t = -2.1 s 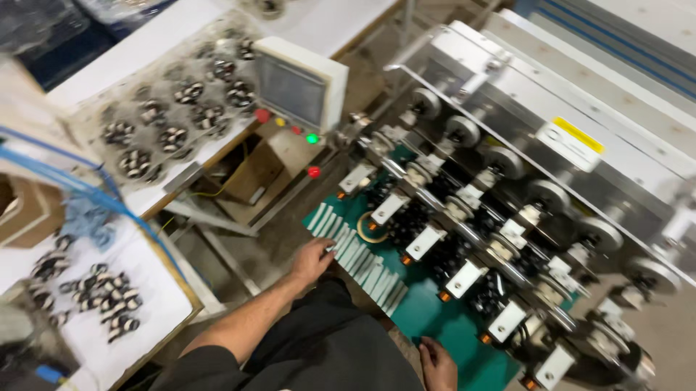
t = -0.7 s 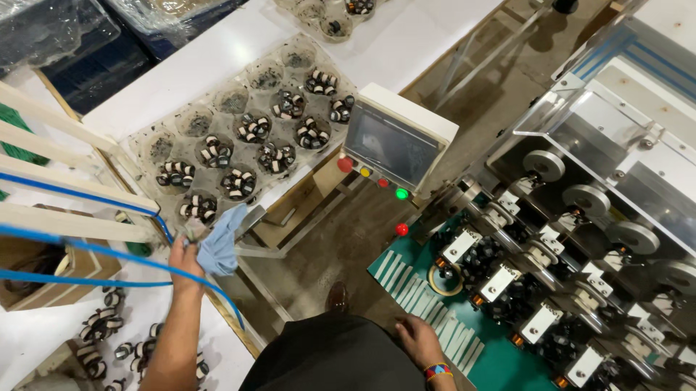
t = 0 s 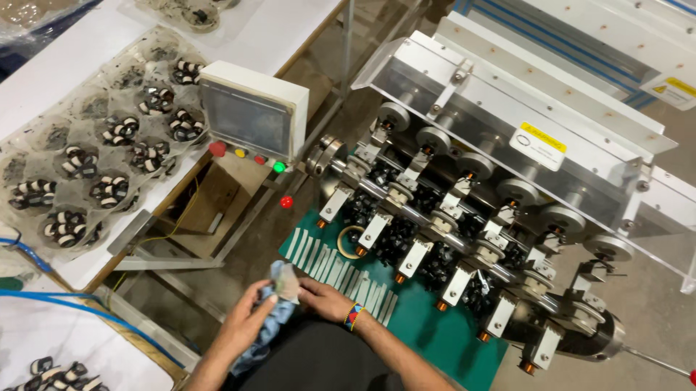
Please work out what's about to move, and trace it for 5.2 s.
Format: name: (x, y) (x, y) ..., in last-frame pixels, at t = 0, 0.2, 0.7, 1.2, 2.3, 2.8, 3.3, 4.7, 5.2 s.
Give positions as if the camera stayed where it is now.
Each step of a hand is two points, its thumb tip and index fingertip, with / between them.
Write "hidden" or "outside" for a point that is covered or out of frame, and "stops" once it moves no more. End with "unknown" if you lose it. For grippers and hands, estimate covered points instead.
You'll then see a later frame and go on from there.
light blue cloth: (274, 306) (300, 298) (299, 271) (317, 282) (302, 302) (322, 295) (303, 313) (302, 304) hidden
left hand: (274, 299)/(273, 284) (299, 299)/(289, 280) (265, 301)/(277, 268) (299, 299)/(310, 281) (248, 264)/(269, 274) (331, 290)/(318, 258) (268, 270)/(289, 259) (288, 285)/(278, 279) unknown
right hand: (300, 293)/(291, 287) (301, 282)/(285, 275) (270, 289)/(283, 251) (309, 283)/(312, 279) (301, 322)/(272, 304) (310, 276)/(302, 270) (297, 303)/(297, 281) (312, 301)/(282, 303) (391, 329)/(392, 323)

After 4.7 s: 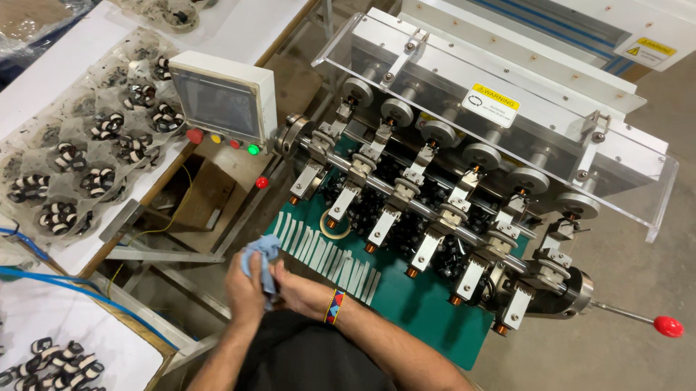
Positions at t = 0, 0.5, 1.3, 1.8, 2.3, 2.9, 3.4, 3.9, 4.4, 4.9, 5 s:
black-handled scissors: (486, 285) (486, 285) (482, 298) (479, 306) outside (679, 280) outside (626, 258) (584, 250) (576, 237) (559, 223)
right hand: (276, 265)/(251, 271) (371, 302)/(374, 299) (473, 275)/(480, 278) (463, 322)/(474, 303) (683, 386)/outside (629, 295)/(638, 276) (665, 327)/(681, 303) (583, 283)/(599, 257) (560, 270)/(571, 251) (549, 266)/(565, 241) (530, 255)/(551, 230)

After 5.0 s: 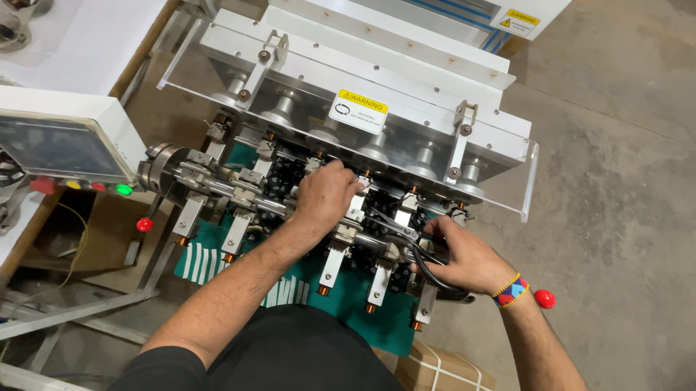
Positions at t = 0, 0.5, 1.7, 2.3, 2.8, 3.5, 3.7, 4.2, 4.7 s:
black-handled scissors: (415, 248) (388, 240) (324, 224) (273, 200) (256, 202) (207, 210) (233, 304) hidden hidden
left hand: (366, 190)/(353, 190) (368, 191)/(359, 193) (282, 168)/(270, 167) (266, 152)/(258, 157) (230, 148)/(220, 149) (199, 139)/(192, 140) (190, 141)/(185, 140) (191, 246)/(196, 245) (208, 303)/(205, 299)
right hand: (412, 269)/(432, 236) (392, 253)/(400, 230) (316, 249)/(342, 213) (271, 213)/(288, 189) (252, 224)/(276, 193) (212, 228)/(227, 208) (237, 319)/(245, 305) (367, 270)/(380, 263) (266, 261)/(263, 249)

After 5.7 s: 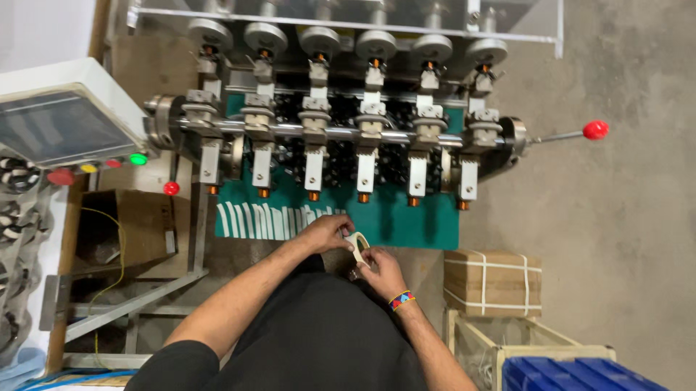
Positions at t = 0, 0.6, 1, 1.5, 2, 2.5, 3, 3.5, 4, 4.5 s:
roll of masking tape: (360, 248) (390, 273) (382, 272) (375, 273) (377, 272) (374, 270) (367, 265) (368, 270) (359, 269) (361, 270)
strip of white tape: hidden (394, 248) (389, 239) (387, 233) stops
strip of white tape: hidden hidden hidden hidden hidden (375, 255) (374, 231) stops
left hand: (354, 250)/(352, 229) (400, 223)/(398, 224) (392, 217)/(389, 212) (380, 268)/(375, 250) (387, 220)/(383, 211) (376, 247)/(370, 239) (373, 238)/(366, 216) (370, 219)/(370, 220) (361, 264)/(354, 248) (366, 220)/(362, 217)
right hand: (359, 264)/(364, 256) (399, 259)/(388, 269) (392, 250)/(383, 263) (370, 273)/(373, 270) (380, 248)/(373, 264) (375, 263)/(369, 269) (364, 253)/(365, 258) (373, 253)/(363, 267) (350, 266)/(354, 271) (363, 244)/(354, 261)

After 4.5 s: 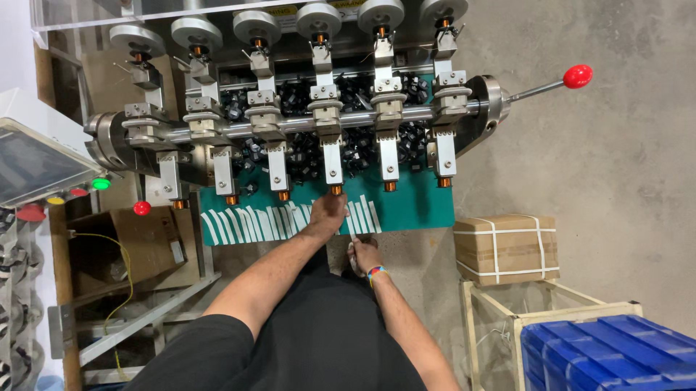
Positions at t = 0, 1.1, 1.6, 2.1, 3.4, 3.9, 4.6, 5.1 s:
roll of masking tape: (355, 256) (343, 253) (286, 186) (256, 169) stops
copper coil on black bobbin: (445, 181) (445, 181) (445, 181) (445, 181) (431, 194) (317, 250) (311, 218) (322, 206)
strip of white tape: (350, 226) (343, 214) stops
left hand: (349, 206)/(344, 203) (334, 211)/(328, 194) (299, 271)/(295, 268) (402, 214)/(403, 194) (368, 259)/(373, 249) (315, 257)/(325, 238) (312, 226)/(314, 210) (328, 213)/(318, 202)
right hand: (350, 231)/(344, 249) (333, 241)/(337, 255) (292, 220)/(284, 204) (390, 277)/(392, 274) (436, 185)/(422, 203) (342, 236)/(331, 269) (331, 231)/(328, 243) (369, 221)/(372, 210)

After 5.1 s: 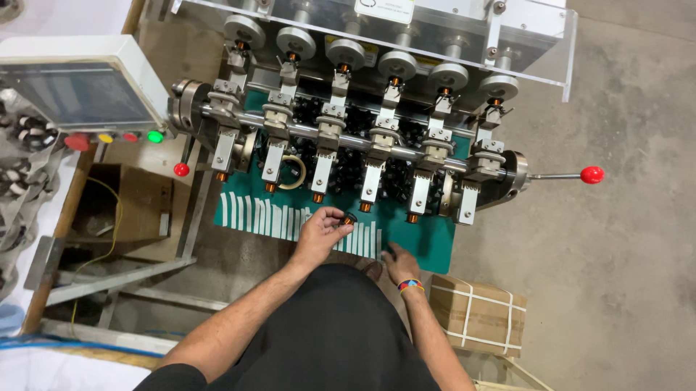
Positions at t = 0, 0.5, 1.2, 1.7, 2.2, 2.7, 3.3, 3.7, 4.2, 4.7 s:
copper coil on black bobbin: (348, 220) (352, 244) (345, 235) (334, 245) (344, 251) (382, 261) (422, 235) stops
copper coil on black bobbin: (413, 217) (413, 217) (413, 217) (413, 217) (413, 217) (413, 217) (413, 217) (405, 228) (348, 233) (350, 229)
strip of white tape: (380, 243) (367, 255) (353, 247) (339, 247) (349, 253) (384, 262) (424, 235) stops
left hand: (351, 229)/(344, 216) (356, 254)/(350, 229) (345, 246)/(347, 227) (322, 243)/(335, 243) (337, 260)/(356, 223) (379, 264)/(373, 242) (412, 242)/(414, 236) (376, 263)/(384, 254) (346, 243)/(355, 225) (346, 241)/(354, 225)
right hand: (377, 248)/(381, 239) (371, 254)/(371, 248) (355, 265)/(353, 267) (342, 247)/(342, 244) (353, 245)/(355, 244) (387, 260)/(391, 257) (422, 247)/(422, 243) (408, 219)/(395, 230) (363, 241)/(352, 260) (367, 243)/(359, 252)

